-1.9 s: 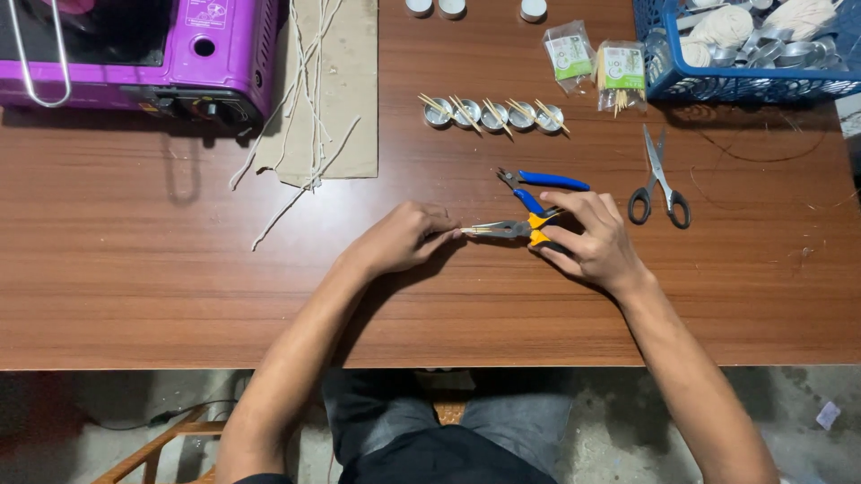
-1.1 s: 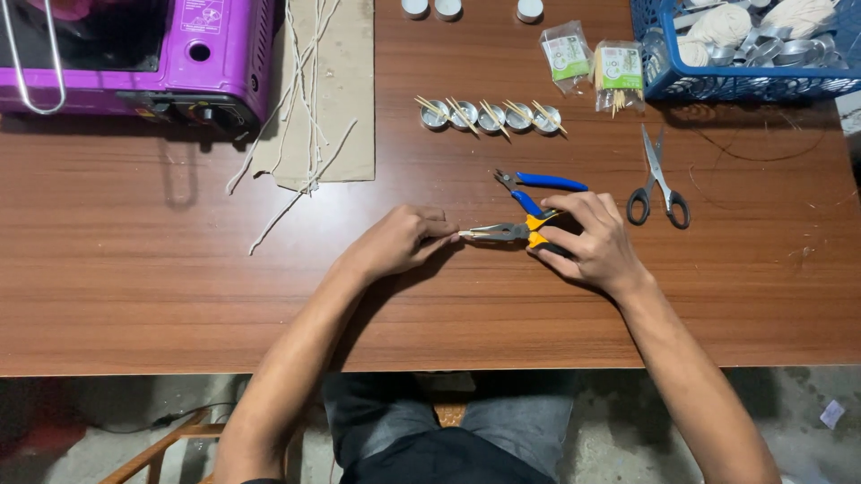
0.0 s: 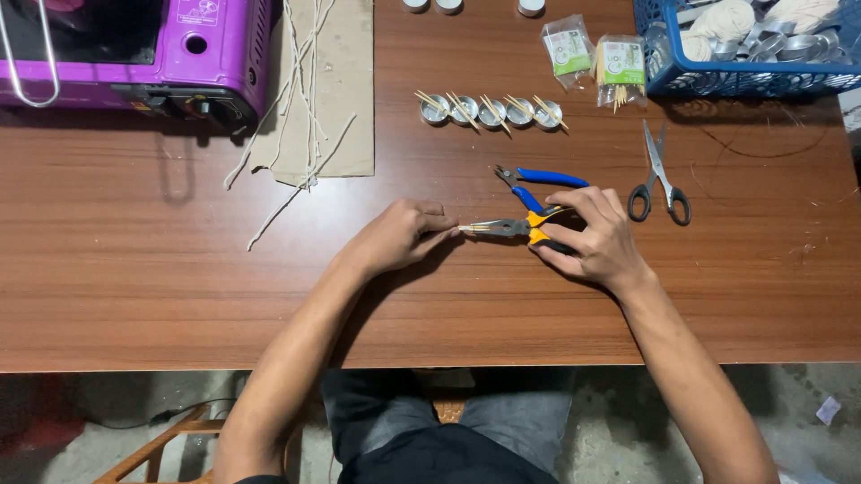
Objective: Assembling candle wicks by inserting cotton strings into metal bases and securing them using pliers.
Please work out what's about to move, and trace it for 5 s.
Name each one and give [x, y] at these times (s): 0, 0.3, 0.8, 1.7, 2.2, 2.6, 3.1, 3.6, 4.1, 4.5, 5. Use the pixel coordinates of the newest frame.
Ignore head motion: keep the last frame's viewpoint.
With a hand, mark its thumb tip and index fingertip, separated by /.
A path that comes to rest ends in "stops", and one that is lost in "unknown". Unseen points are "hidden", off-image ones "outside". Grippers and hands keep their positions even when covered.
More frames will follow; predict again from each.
right hand: [532, 243]/[547, 234] [533, 242]/[548, 235] [534, 244]/[547, 235] [533, 247]/[555, 227] [532, 248]/[541, 210] [527, 251]/[542, 215] [528, 252]/[545, 216] [527, 249]/[543, 213] [528, 248]/[547, 213] [529, 249]/[546, 213] [531, 244]/[564, 240]

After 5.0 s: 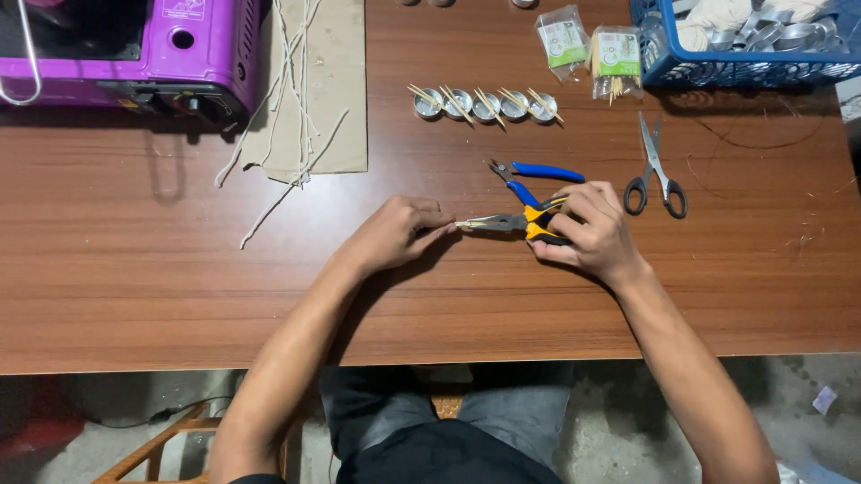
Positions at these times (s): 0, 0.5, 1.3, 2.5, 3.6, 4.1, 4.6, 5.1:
yellow-handled needle-nose pliers: [530, 223] [549, 203] [524, 199] [507, 213] stops
toothpick holder with cotton wick: [464, 225] [455, 197] [449, 164] [459, 173] stops
left hand: [454, 230]/[462, 229] [444, 206]/[454, 201] [440, 183]/[444, 176] [451, 189]/[457, 181] stops
right hand: [526, 238]/[559, 235] [546, 220]/[583, 229] [531, 217]/[546, 240] [510, 226]/[525, 246] [514, 231]/[520, 250] [516, 227]/[513, 250] [521, 230]/[523, 252] [518, 231]/[528, 249]

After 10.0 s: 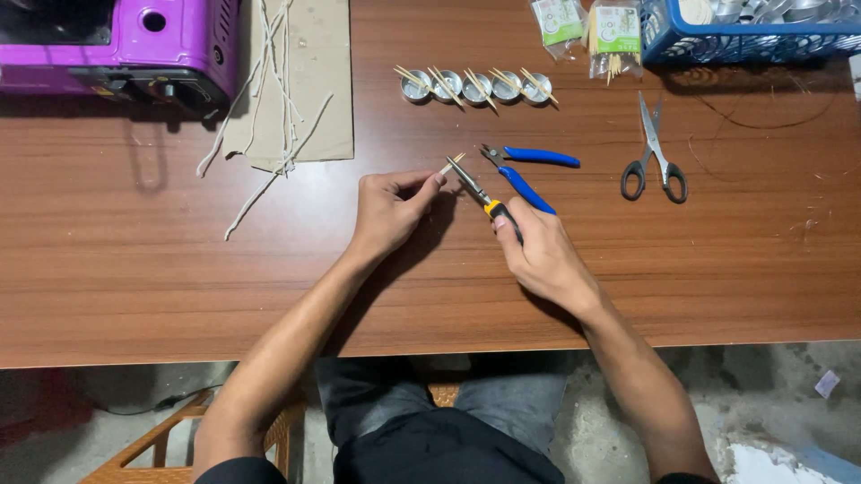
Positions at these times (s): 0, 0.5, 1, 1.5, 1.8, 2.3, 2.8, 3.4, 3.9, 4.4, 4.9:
yellow-handled needle-nose pliers: [491, 206] [497, 204] [550, 163] [603, 143] [591, 139] [532, 179] [517, 199] stops
toothpick holder with cotton wick: [448, 167] [449, 164] [441, 159] [444, 171] [449, 184] [442, 184] [449, 198] stops
left hand: [444, 175]/[450, 171] [436, 177]/[442, 171] [424, 174]/[432, 172] [429, 179]/[439, 174] [434, 188]/[443, 182] [424, 189]/[436, 183] [433, 198]/[447, 190] [434, 200]/[449, 193] [435, 202]/[450, 193] [436, 203]/[451, 196] [435, 205]/[449, 209]
right hand: [505, 218]/[506, 230] [508, 210]/[502, 228] [559, 186]/[552, 205] [604, 160]/[608, 174] [614, 157]/[604, 180] [530, 206]/[553, 195] [522, 222]/[545, 219] stops

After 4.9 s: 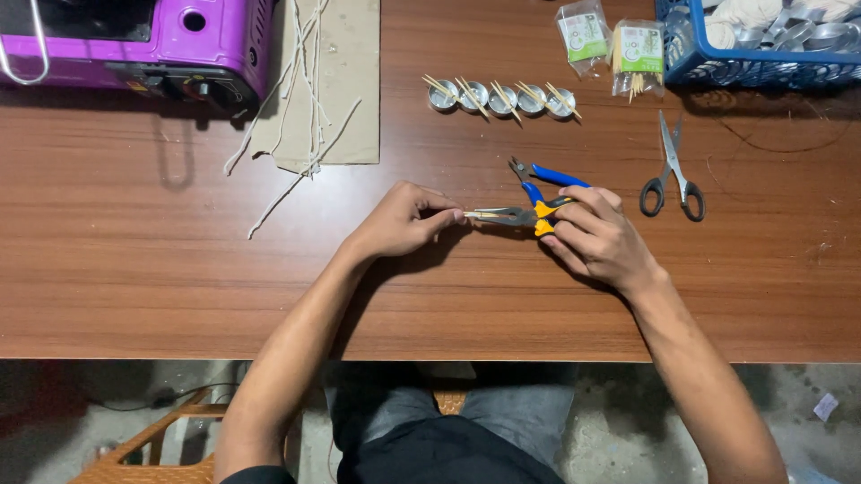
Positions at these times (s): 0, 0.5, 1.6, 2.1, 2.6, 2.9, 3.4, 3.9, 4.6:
yellow-handled needle-nose pliers: [540, 218] [540, 219] [627, 162] stops
toothpick holder with cotton wick: [475, 214] [474, 213] [464, 185] [469, 183] [470, 185] [469, 191] [470, 199] stops
left hand: [460, 215]/[474, 219] [458, 212]/[473, 211] [447, 192]/[461, 184] [453, 190]/[463, 186] [456, 194]/[460, 194] [455, 195]/[457, 199] [458, 200]/[462, 201] [461, 205]/[463, 206] [456, 197]/[460, 203]
right hand: [542, 236]/[562, 237] [543, 237]/[561, 242] [614, 176]/[630, 187] [614, 173]/[631, 184] [596, 179]/[611, 182] [512, 200]/[515, 183] [481, 203]/[481, 196] [484, 202]/[486, 203] [483, 202]/[485, 202]

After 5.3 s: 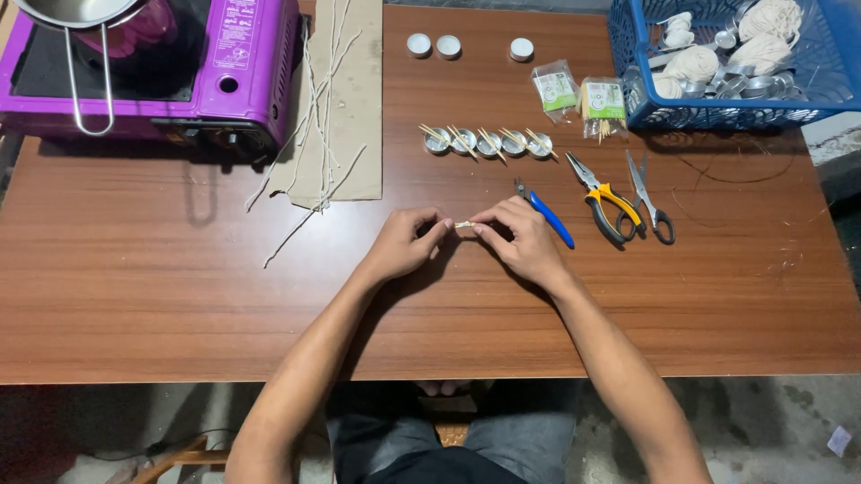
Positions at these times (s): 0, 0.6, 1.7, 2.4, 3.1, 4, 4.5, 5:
toothpick holder with cotton wick: [463, 225] [464, 221] [464, 217] [463, 216] [462, 213] [437, 189] stops
empty aluminium tealight cup: hidden hidden hidden hidden [709, 71] [477, 189] [482, 191] [536, 179]
left hand: [450, 222]/[450, 236] [455, 223]/[460, 218] [453, 222]/[460, 222] [454, 220]/[466, 219] [452, 217]/[464, 216] [430, 197]/[435, 191] stops
right hand: [475, 227]/[472, 223] [477, 223]/[474, 219] [709, 70]/[718, 64] [694, 84]/[690, 74] [710, 75]/[714, 72] [484, 202]/[484, 198] [488, 207]/[487, 202] [538, 193]/[540, 190]

